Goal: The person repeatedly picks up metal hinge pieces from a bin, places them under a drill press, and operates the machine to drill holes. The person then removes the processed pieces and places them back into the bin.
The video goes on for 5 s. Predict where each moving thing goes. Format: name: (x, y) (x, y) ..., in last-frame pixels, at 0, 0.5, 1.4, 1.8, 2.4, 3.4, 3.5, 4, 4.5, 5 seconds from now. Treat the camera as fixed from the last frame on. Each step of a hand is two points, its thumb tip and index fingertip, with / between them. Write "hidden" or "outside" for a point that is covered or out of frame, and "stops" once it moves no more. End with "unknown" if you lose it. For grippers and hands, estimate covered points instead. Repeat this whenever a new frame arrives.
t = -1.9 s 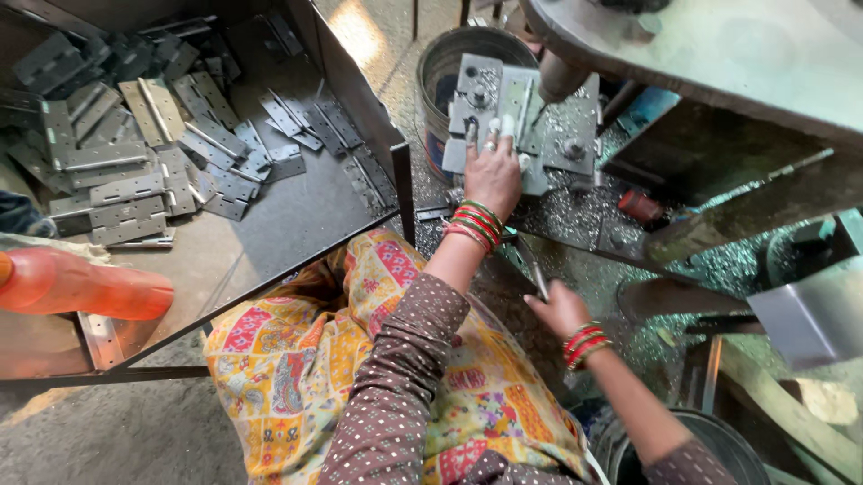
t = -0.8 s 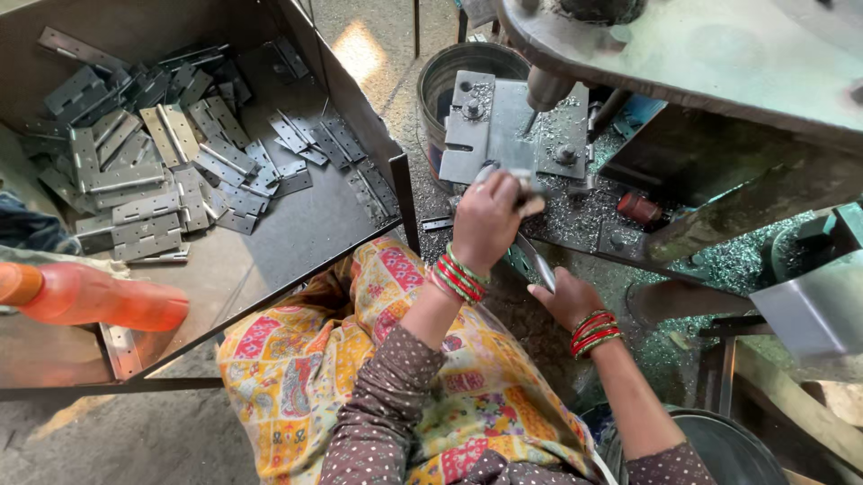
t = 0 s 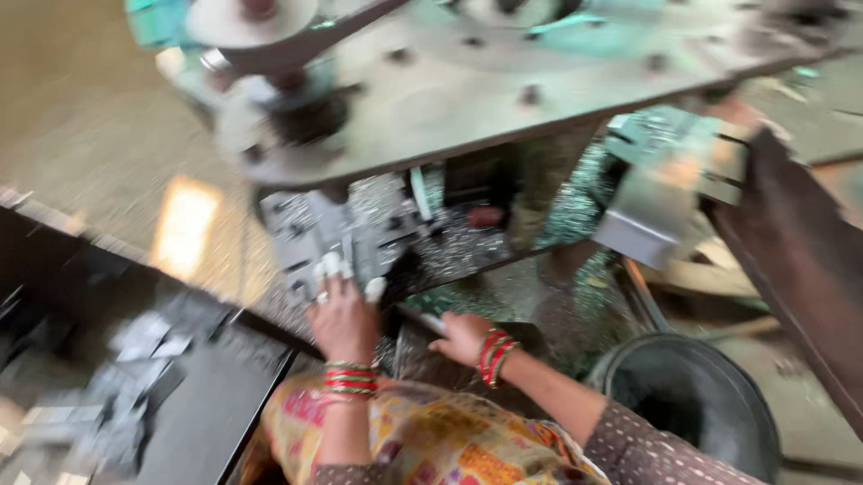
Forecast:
metal drill press lever: (422, 319) (420, 322) (428, 328) (430, 332) (431, 329) (445, 338) (445, 339) (448, 330) (447, 325) (448, 302)
steel hinge: (348, 260) (344, 257) (345, 250) (347, 245) (342, 245) (345, 243) (345, 240) (341, 215) (331, 206) (342, 192)
left hand: (369, 292)/(344, 275) (367, 282)/(346, 268) (365, 274)/(344, 262) (353, 274)/(343, 264) (352, 275)/(341, 267) (350, 276)/(342, 271) (351, 277)/(346, 274) (349, 259)/(342, 252) (343, 250)/(329, 239) (204, 396)/(165, 397)
right hand: (433, 348)/(452, 331) (433, 351)/(450, 335) (440, 358)/(455, 347) (442, 357)/(455, 346) (443, 357)/(453, 341) (446, 364)/(457, 349) (444, 362)/(457, 347) (443, 359)/(457, 343) (449, 354)/(462, 337) (442, 348)/(466, 333)

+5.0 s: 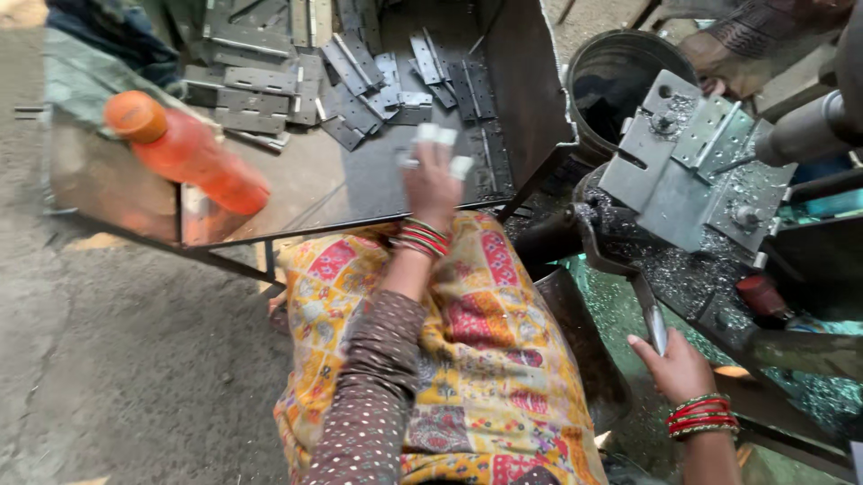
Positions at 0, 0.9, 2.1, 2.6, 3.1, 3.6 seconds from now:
metal drill press lever: (647, 304) (663, 327) (614, 286) (614, 286) (616, 247) (704, 291)
steel hinge: (347, 117) hidden hidden hidden hidden (379, 127)
steel hinge: (352, 63) (391, 121) (449, 181) stops
left hand: (457, 165)/(441, 138) (379, 127)/(377, 142) (349, 159)/(342, 146) (418, 173)/(411, 160) (387, 199)/(383, 184) (405, 148)/(370, 138)
right hand: (633, 338)/(657, 350) (654, 348)/(678, 354) (704, 456)/(708, 460) outside (682, 289)/(701, 275) (699, 321)/(730, 320)

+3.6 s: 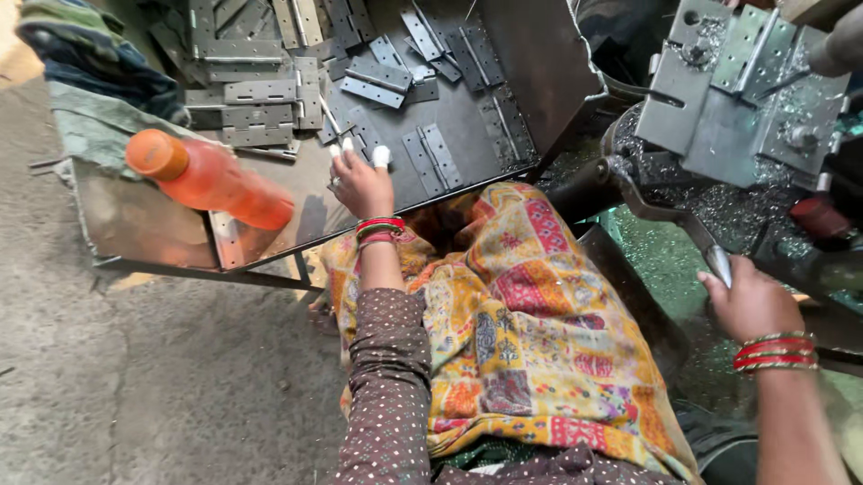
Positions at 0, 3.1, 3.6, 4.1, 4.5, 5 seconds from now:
metal drill press lever: (701, 240) (654, 269) (654, 269) (654, 269) (652, 269) (658, 292)
steel hinge: (345, 137) hidden hidden (382, 213) (372, 198) (459, 215)
right hand: (704, 274)/(734, 267) (698, 468)/outside (697, 433)/(699, 465) (725, 363)/(732, 368) (647, 299)/(672, 288) (693, 440)/(700, 476)

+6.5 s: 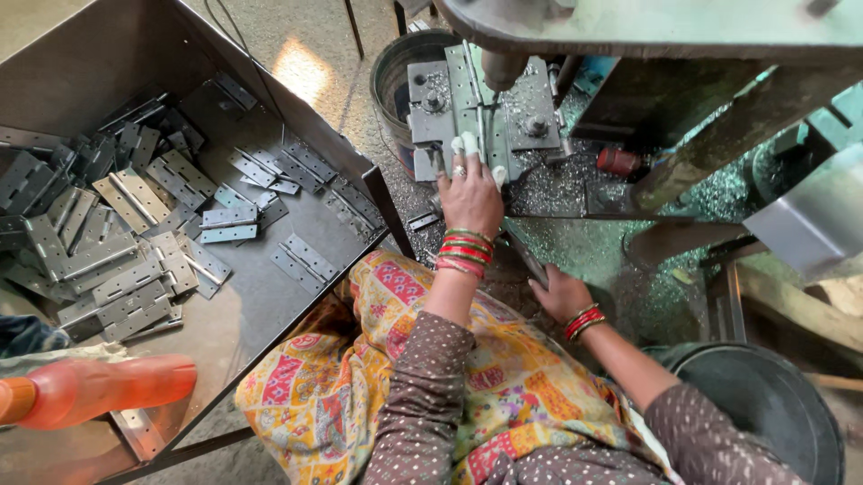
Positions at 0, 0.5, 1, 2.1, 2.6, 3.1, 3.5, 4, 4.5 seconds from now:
metal drill press lever: (526, 259) (523, 253) (525, 256) (526, 239) (531, 247) (527, 232) stops
steel hinge: (481, 139) (480, 137) (471, 122) (473, 96) (474, 84) (494, 169) (443, 154) (484, 138) (479, 129)
left hand: (487, 178)/(478, 161) (488, 179)/(477, 167) (485, 151)/(468, 146) (474, 147)/(473, 147) (469, 137)/(471, 135) (494, 193)/(491, 180) (483, 158)/(476, 146) (503, 176)/(478, 160) (489, 165)/(471, 150)
right hand: (531, 282)/(547, 268) (530, 279)/(545, 268) (527, 276)/(543, 265) (531, 266)/(552, 256) (531, 274)/(551, 268) (531, 254)/(551, 242) (533, 259)/(550, 248) (532, 261)/(553, 250) (532, 266)/(553, 252)

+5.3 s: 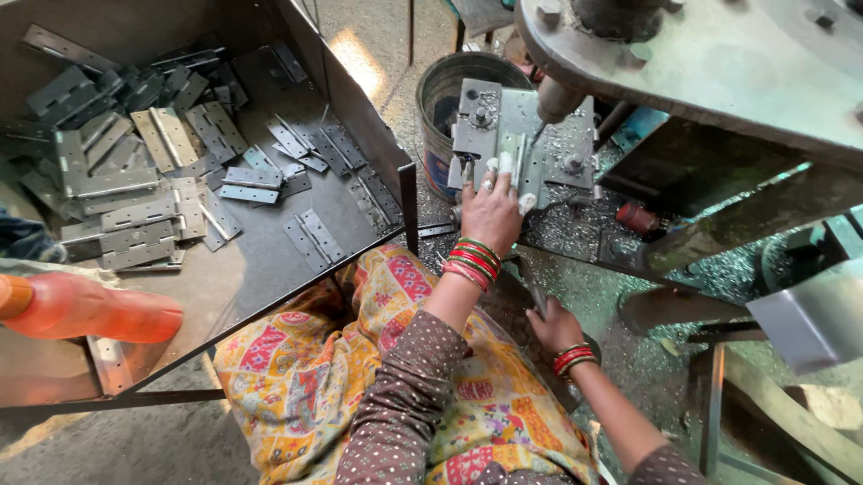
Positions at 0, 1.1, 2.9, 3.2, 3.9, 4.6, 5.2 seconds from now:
metal drill press lever: (534, 292) (541, 280) (560, 270) (559, 271) (547, 276) stops
steel hinge: (520, 164) (521, 147) (536, 110) stops
steel hinge: (314, 240) (314, 240) hidden (328, 245) (485, 209) (536, 177) (534, 172)
left hand: (520, 198)/(510, 185) (512, 193)/(512, 182) (328, 213)/(296, 225) (332, 228)/(314, 223) (446, 214)/(443, 203) (530, 214)/(522, 198) (530, 207)/(518, 193)
right hand: (529, 308)/(547, 308) (537, 301)/(559, 301) (563, 305)/(584, 305) (561, 303)/(580, 302) (544, 302)/(565, 303) (545, 300)/(568, 301) (544, 312)/(567, 313)

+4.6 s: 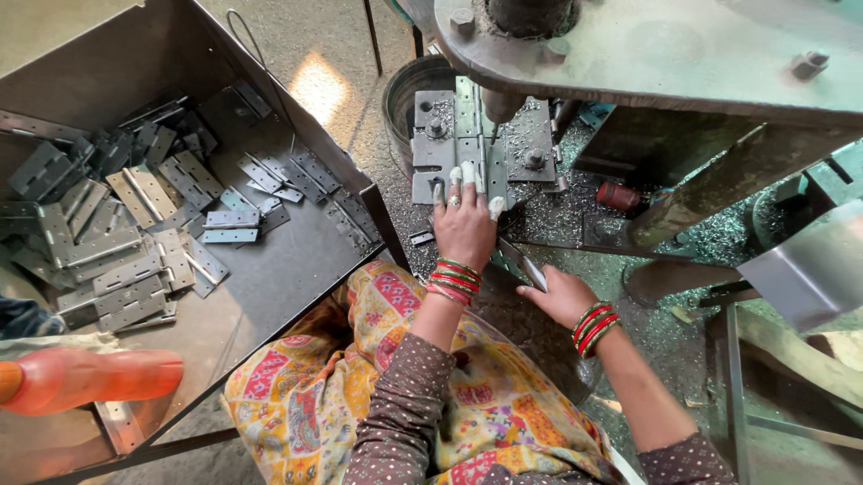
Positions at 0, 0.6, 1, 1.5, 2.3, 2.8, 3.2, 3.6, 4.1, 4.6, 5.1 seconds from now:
steel hinge: (481, 168) (479, 164) (477, 159) (475, 139) (468, 112) (486, 205) (479, 160) (482, 184) (477, 163) (475, 163) (466, 147)
left hand: (486, 206)/(477, 191) (486, 199)/(473, 186) (485, 192)/(474, 189) (480, 173)/(473, 170) (465, 153)/(468, 151) (486, 229)/(483, 213) (499, 184)/(493, 174) (496, 218)/(472, 194) (480, 183)/(472, 172) (481, 185)/(472, 175) (476, 178)/(467, 163)
right hand: (522, 290)/(547, 285) (529, 300)/(553, 297) (529, 289)/(555, 283) (529, 289)/(554, 285) (514, 300)/(530, 292) (527, 279)/(542, 271) (528, 281)/(542, 272) (525, 285)/(542, 274) (522, 296)/(542, 285) (518, 300)/(536, 289) (519, 302)/(537, 290)

